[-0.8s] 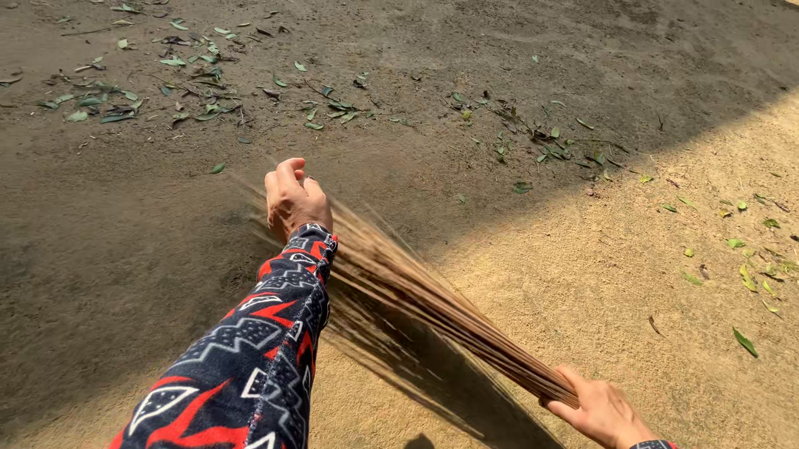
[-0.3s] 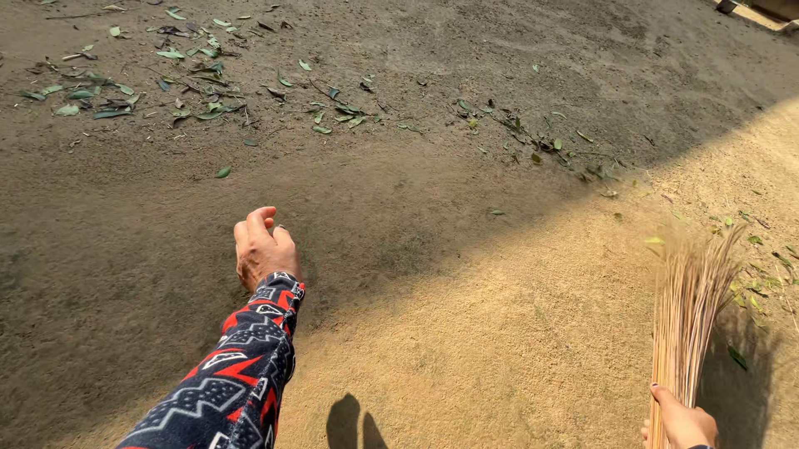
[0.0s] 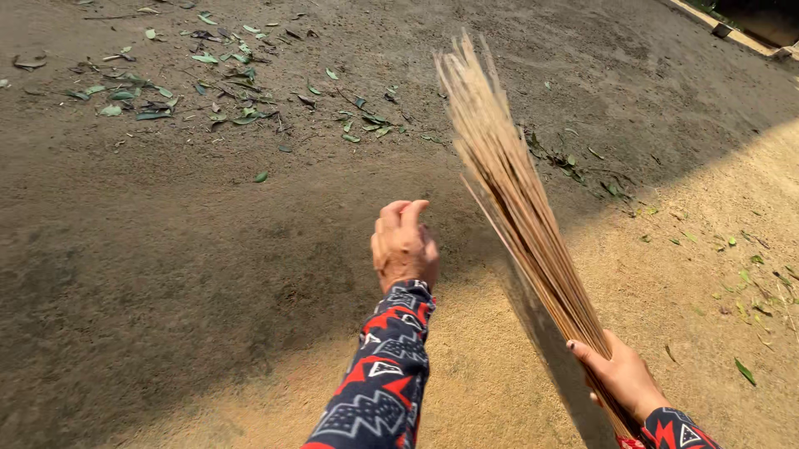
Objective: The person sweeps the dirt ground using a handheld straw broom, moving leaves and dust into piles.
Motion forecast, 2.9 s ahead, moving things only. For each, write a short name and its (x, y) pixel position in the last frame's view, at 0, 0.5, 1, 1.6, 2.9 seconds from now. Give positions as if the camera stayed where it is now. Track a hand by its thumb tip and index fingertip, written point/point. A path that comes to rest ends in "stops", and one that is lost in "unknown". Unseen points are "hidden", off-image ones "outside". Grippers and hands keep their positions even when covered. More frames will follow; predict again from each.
straw broom: (537, 243) (574, 284) (250, 192) (389, 189) (455, 221)
left hand: (418, 229)/(416, 203) (327, 238)/(325, 208) (110, 218)/(88, 189) (140, 100)/(109, 88) (306, 136)/(297, 127)
right hand: (572, 343)/(585, 342) (554, 326)/(560, 345) (356, 269)/(362, 249) (395, 211)/(397, 228) (497, 285)/(513, 283)

